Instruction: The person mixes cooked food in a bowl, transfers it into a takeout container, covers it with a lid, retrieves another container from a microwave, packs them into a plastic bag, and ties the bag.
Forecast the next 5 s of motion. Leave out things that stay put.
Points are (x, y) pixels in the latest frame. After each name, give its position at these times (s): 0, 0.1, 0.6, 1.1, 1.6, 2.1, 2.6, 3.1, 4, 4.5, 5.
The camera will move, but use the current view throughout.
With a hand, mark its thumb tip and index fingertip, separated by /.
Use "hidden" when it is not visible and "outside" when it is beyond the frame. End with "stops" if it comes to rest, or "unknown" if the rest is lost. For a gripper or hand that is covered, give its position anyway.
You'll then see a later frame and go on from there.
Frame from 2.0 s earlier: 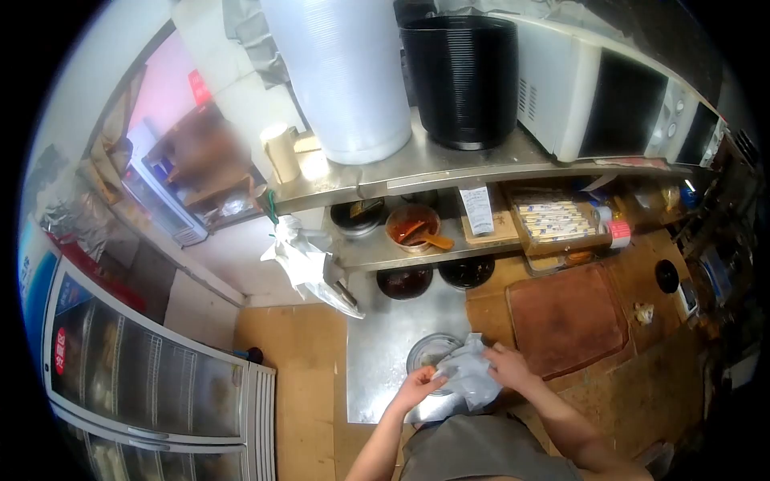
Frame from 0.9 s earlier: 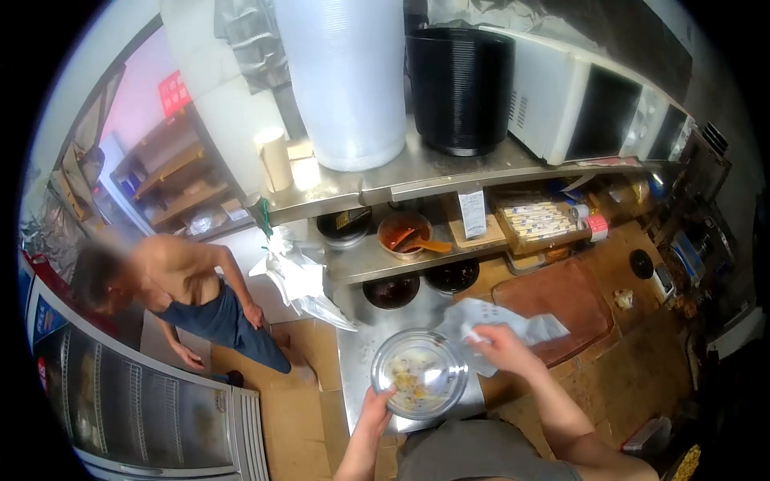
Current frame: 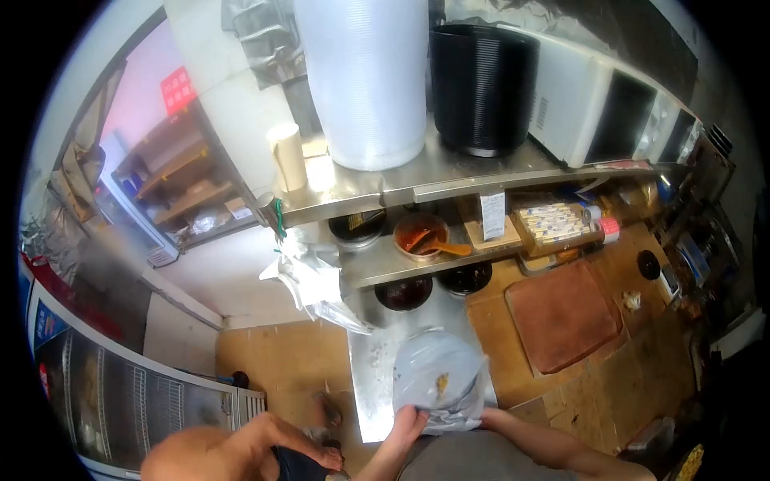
white plastic bag: (442, 379) (440, 379) (448, 377) (511, 362) (513, 358) (477, 378) (517, 380) stops
round lidded takeout container: (438, 375) (439, 374) (441, 387) (466, 378) stops
wrapped chopsticks: hidden hidden hidden hidden (554, 213) (523, 337) (495, 370) hidden hidden hidden hidden
small container of rice: hidden hidden hidden hidden hidden hidden hidden hidden (583, 103) (648, 257) (600, 317)
microwave door: (618, 118) (618, 118) (618, 118) (618, 118) (618, 118) (618, 118) (618, 118) (624, 120) (557, 215) (659, 148) (614, 117)
left hand: (421, 394)/(424, 384) (424, 396)/(428, 388) (455, 409)/(445, 398) (451, 387)/(447, 388) (469, 379)/(462, 363) (450, 400)/(437, 381) (445, 391)/(431, 377) (602, 321)/(599, 311) (592, 331)/(574, 318) (693, 197)/(690, 193) (655, 183)/(650, 173)
right hand: (453, 398)/(444, 395) (455, 409)/(451, 403) (457, 371)/(453, 365) (529, 302)/(519, 298) (553, 220)/(554, 216) (517, 342)/(514, 342) (619, 191)/(620, 185) (658, 138)/(661, 140) (593, 117)/(584, 102) (662, 250)/(642, 243) (612, 316)/(599, 309)

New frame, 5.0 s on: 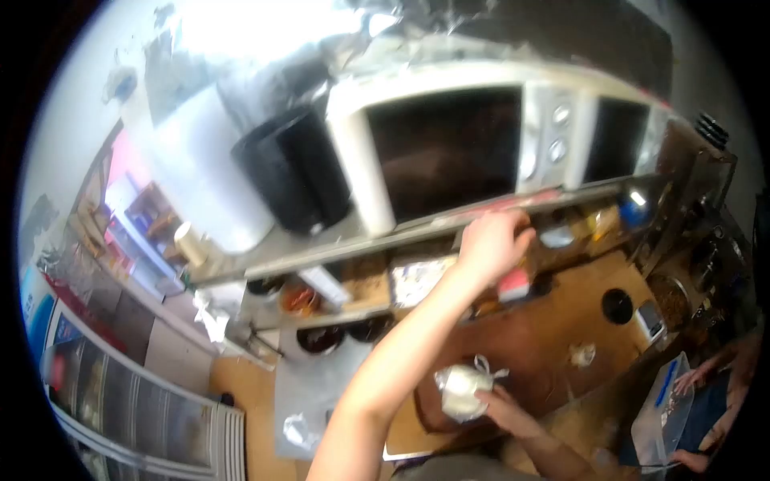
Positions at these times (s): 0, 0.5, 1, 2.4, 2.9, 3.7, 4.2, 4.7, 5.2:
white plastic bag: (303, 432) (323, 415) (314, 413) (353, 418) (346, 418) (363, 414) stops
small container of rice: (464, 392) (308, 429) (326, 412) hidden hidden hidden hidden hidden hidden
red sticker: hidden hidden hidden hidden hidden (495, 283) (512, 272) (491, 342) (532, 377)
left hand: (517, 232)/(512, 218) (299, 435)/(298, 431) (280, 427)/(287, 420) (324, 402)/(327, 399) (339, 421)/(344, 421) (378, 367)/(379, 358) (506, 296)/(505, 292) (478, 332)/(488, 330) (518, 383)/(521, 378)
right hand: (476, 394)/(468, 382) (319, 438)/(314, 422) (349, 398)/(348, 390) (377, 436)/(380, 438) (338, 418)/(334, 402) (453, 363)/(450, 348) (515, 290)/(511, 284) (496, 344)/(496, 340) (477, 270)/(483, 268)

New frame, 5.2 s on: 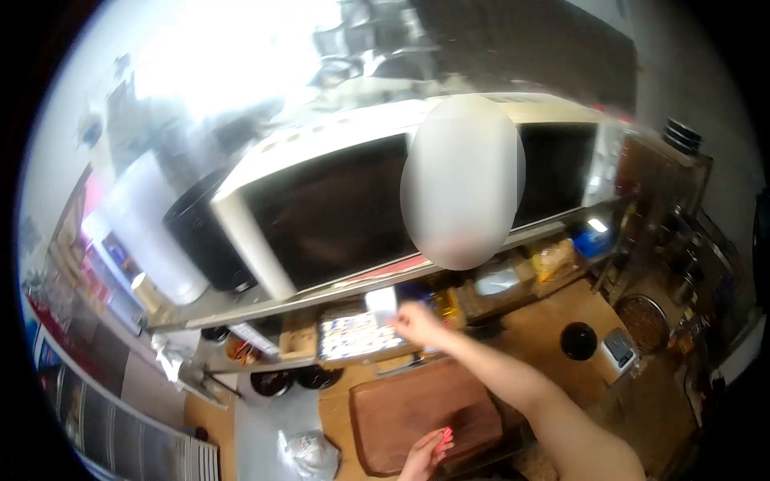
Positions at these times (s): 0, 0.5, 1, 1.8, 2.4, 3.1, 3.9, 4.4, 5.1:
white plastic bag: (309, 455) (309, 455) (309, 455) (309, 455) (309, 455) (304, 457) outside (192, 444) (176, 415)
red sticker: (446, 438) hidden hidden outside outside (267, 473) (160, 467) hidden hidden
printed order receipt: (598, 225) (603, 223) (609, 220) outside outside (283, 467) (173, 463) (163, 432) (154, 401)
left hand: (442, 438)/(448, 432) (487, 439)/(487, 438) (482, 452)/(486, 447) outside outside (267, 450)/(274, 457) (179, 467)/(181, 465) (179, 439)/(179, 433) (169, 409)/(174, 412)
right hand: (394, 327)/(402, 324) (604, 234)/(602, 232) (604, 224)/(602, 226) outside outside (292, 469)/(295, 468) (182, 467)/(185, 466) (168, 438)/(170, 436) (155, 402)/(156, 399)

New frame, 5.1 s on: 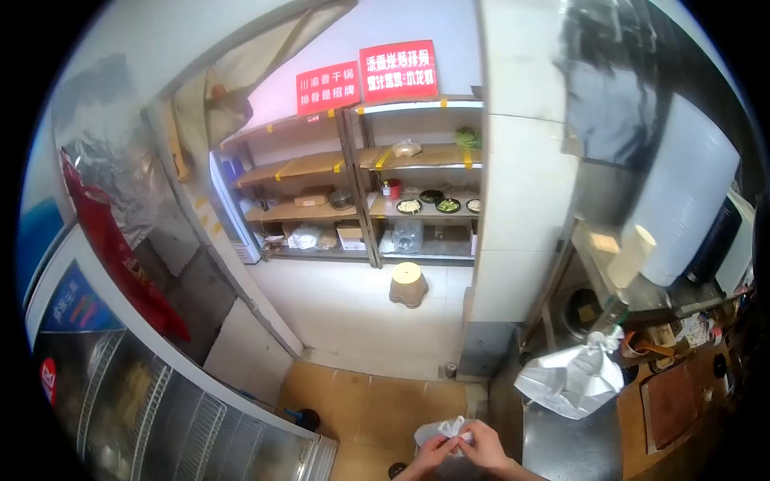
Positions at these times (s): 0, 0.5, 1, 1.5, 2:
white plastic bag: (443, 443) (368, 383) (337, 293) (308, 242) (294, 167)
printed order receipt: (463, 438) (378, 370) (338, 276) (303, 221) hidden
left hand: (454, 440)/(459, 441) (371, 363)/(375, 365) (329, 281)/(333, 285) (299, 224)/(302, 225) (273, 191)/(274, 191)
right hand: (458, 438)/(462, 432) (378, 361)/(381, 358) (333, 272)/(335, 271) (302, 217)/(301, 217) (296, 149)/(297, 149)

